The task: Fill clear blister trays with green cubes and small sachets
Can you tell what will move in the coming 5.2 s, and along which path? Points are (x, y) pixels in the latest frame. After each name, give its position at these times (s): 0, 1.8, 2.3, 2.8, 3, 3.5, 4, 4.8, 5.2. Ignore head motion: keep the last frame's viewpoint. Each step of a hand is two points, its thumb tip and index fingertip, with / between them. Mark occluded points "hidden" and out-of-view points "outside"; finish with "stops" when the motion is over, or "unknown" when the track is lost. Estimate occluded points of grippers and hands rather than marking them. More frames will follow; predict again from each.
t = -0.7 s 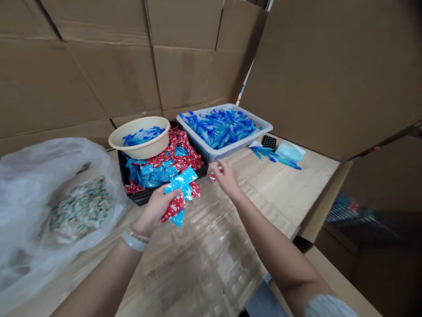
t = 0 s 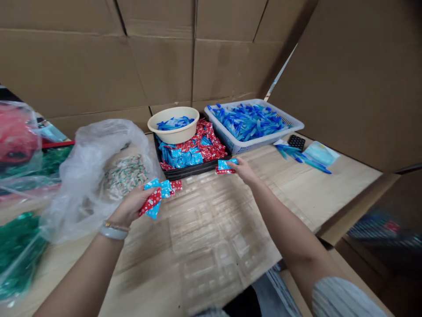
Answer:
bunch of red and blue sachets: (157, 197) (91, 268) (112, 274) (87, 281) (132, 292) (196, 276) (322, 278) (301, 249) (302, 238)
red sachet: (223, 171) (225, 183) stops
red sachet: hidden (180, 200) (174, 188) stops
red sachet: hidden hidden (153, 239) (138, 221) (129, 226) stops
blue sachet: (226, 164) (187, 219) (187, 219) (187, 219) (187, 219) (187, 219) (187, 219) (222, 197) (242, 170)
blue sachet: hidden hidden hidden hidden hidden (179, 234) (194, 258) stops
blue sachet: hidden hidden hidden hidden hidden hidden (244, 224) (237, 235) (237, 235)
left hand: (164, 192)/(160, 193) (90, 255)/(92, 255) (111, 254)/(113, 255) (85, 266)/(87, 267) (131, 268)/(132, 262) (186, 253)/(184, 247) (253, 239)/(256, 231) (237, 200)/(233, 200) (248, 172)/(248, 170)
right hand: (227, 165)/(229, 166) (176, 208)/(174, 204) (133, 229)/(137, 226) (128, 223)/(129, 222) (140, 255)/(142, 257) (196, 285)/(200, 259) (331, 279)/(321, 270) (312, 248)/(305, 248) (311, 237)/(305, 237)

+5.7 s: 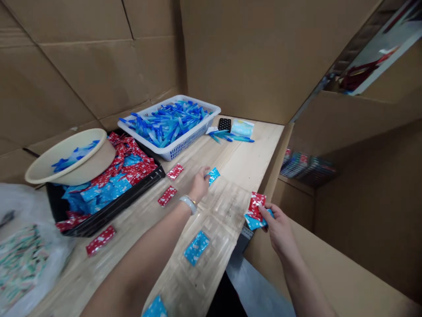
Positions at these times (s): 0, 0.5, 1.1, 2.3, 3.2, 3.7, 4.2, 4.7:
bunch of red and blue sachets: (257, 211) (261, 218) (245, 207) hidden hidden hidden hidden hidden
blue sachet: (213, 176) (213, 185) stops
blue sachet: hidden hidden (246, 217) outside hidden hidden hidden hidden
left hand: (209, 177)/(211, 171) (193, 193)/(193, 185) (181, 210)/(178, 195) outside (98, 185)/(107, 178) unknown
right hand: (259, 205)/(260, 208) (264, 208)/(262, 212) (242, 198)/(244, 197) outside/(109, 281) unknown

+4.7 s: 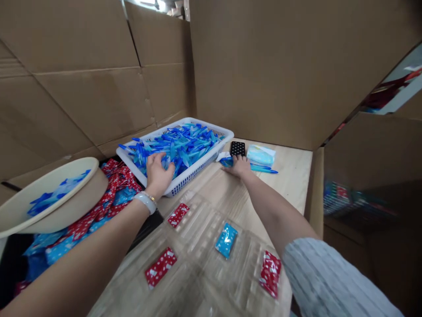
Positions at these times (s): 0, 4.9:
left hand: (171, 162)/(165, 153) outside
right hand: (223, 167)/(234, 157) outside

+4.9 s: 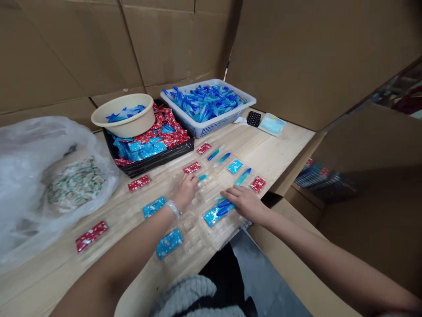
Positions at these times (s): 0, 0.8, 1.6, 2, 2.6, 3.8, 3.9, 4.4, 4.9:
blue pen-shaped piece: (224, 210) (195, 149) (236, 234) (224, 240) stops
blue pen-shaped piece: (224, 203) (204, 144) (257, 214) (199, 207) (150, 198) hidden hidden (154, 196) (154, 196)
blue pen-shaped piece: hidden hidden hidden hidden hidden hidden hidden (204, 78) (144, 103)
blue pen-shaped piece: hidden hidden hidden hidden hidden hidden hidden (189, 108) (129, 146)
blue pen-shaped piece: hidden hidden hidden hidden hidden hidden hidden (179, 100) (115, 149)
small bunch of blue pen-shaped pieces: hidden hidden hidden hidden hidden hidden (214, 104) (209, 76) (146, 97)
left hand: (199, 182)/(201, 184) (192, 176)/(190, 164) (234, 245)/(234, 244) (201, 272)/(205, 251) (138, 222)/(132, 203) (205, 115)/(203, 111) (204, 111)/(203, 107) (192, 94)/(192, 91) (121, 135)/(129, 128)
right hand: (232, 198)/(221, 193) (186, 152)/(185, 155) (266, 223)/(259, 219) (209, 222)/(205, 216) (146, 201)/(141, 199) unknown

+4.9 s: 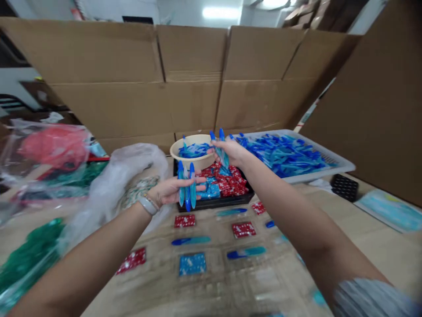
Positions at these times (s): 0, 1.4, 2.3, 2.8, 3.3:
blue pen-shaped piece: (217, 149) outside stops
blue pen-shaped piece: (193, 185) (198, 315) (193, 307) stops
blue pen-shaped piece: (181, 183) (170, 288) (129, 292) stops
small bunch of blue pen-shaped pieces: (224, 148) outside (170, 225) (239, 155) hidden
left hand: (194, 180)/(200, 173) outside (152, 226)/(176, 222) (142, 293)/(140, 262) outside/(60, 310)
right hand: (212, 144)/(212, 144) outside (167, 241)/(172, 215) (234, 174)/(242, 159) (169, 267)/(167, 245)

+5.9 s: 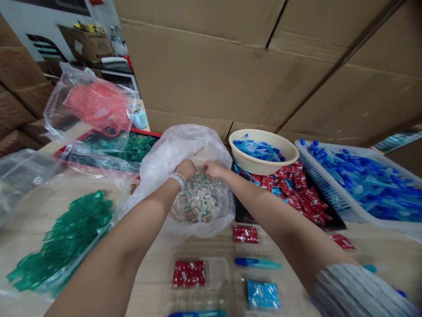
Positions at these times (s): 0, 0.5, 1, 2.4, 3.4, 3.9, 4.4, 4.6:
right hand: (205, 175)/(202, 173) (203, 175)/(200, 171) (204, 173)/(200, 172) (205, 171)/(201, 172) (200, 184)/(196, 186) (199, 185)/(195, 181) (199, 184)/(197, 183) (198, 181)/(200, 178)

